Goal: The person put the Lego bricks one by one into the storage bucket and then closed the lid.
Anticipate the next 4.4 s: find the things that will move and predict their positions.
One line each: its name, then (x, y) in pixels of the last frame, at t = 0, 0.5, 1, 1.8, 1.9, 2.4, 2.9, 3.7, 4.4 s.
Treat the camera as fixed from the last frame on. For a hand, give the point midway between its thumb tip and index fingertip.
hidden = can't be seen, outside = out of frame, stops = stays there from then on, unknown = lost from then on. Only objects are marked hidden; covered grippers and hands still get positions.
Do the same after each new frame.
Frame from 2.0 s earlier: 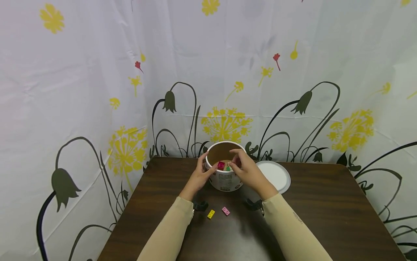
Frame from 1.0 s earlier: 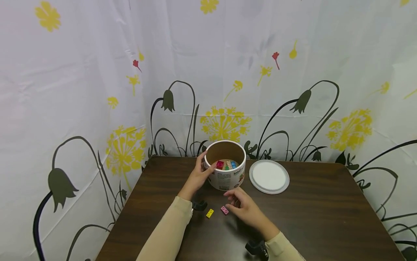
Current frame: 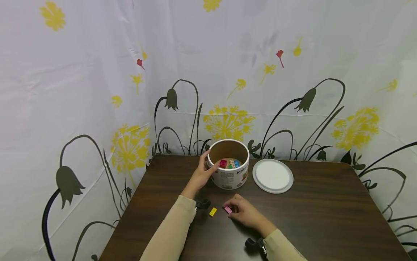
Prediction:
pink Lego brick: (228, 210) (228, 210) (226, 212) (241, 166) (238, 161) (230, 152) (231, 155) hidden hidden
right hand: (217, 210) (217, 210) (216, 211) (230, 165) (228, 161) (219, 152) (220, 155) stops

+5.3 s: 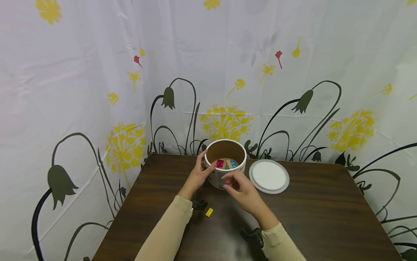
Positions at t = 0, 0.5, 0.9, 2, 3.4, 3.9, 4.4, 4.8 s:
yellow Lego brick: (209, 212) (209, 212) (209, 212) (211, 214) (232, 152) (228, 154) hidden hidden
right hand: (215, 182) (206, 200) (203, 207) (204, 213) (224, 155) (221, 155) stops

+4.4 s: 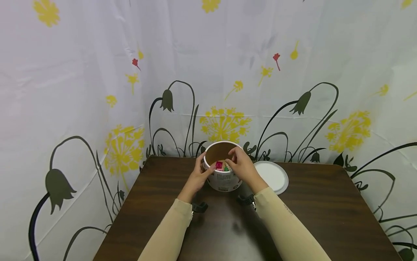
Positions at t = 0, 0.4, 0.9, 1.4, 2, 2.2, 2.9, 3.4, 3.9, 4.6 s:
white round bucket lid: (269, 178) (269, 178) (269, 178) (269, 178) (269, 178) (268, 179) (269, 178) (275, 170) (270, 141) (239, 138)
left hand: (202, 158) (202, 158) (201, 158) (224, 167) (254, 180) (255, 180) (252, 175) (256, 165) (243, 136) (209, 138)
right hand: (220, 157) (220, 160) (223, 162) (260, 162) (277, 175) (278, 176) (276, 180) (281, 169) (282, 143) (255, 141)

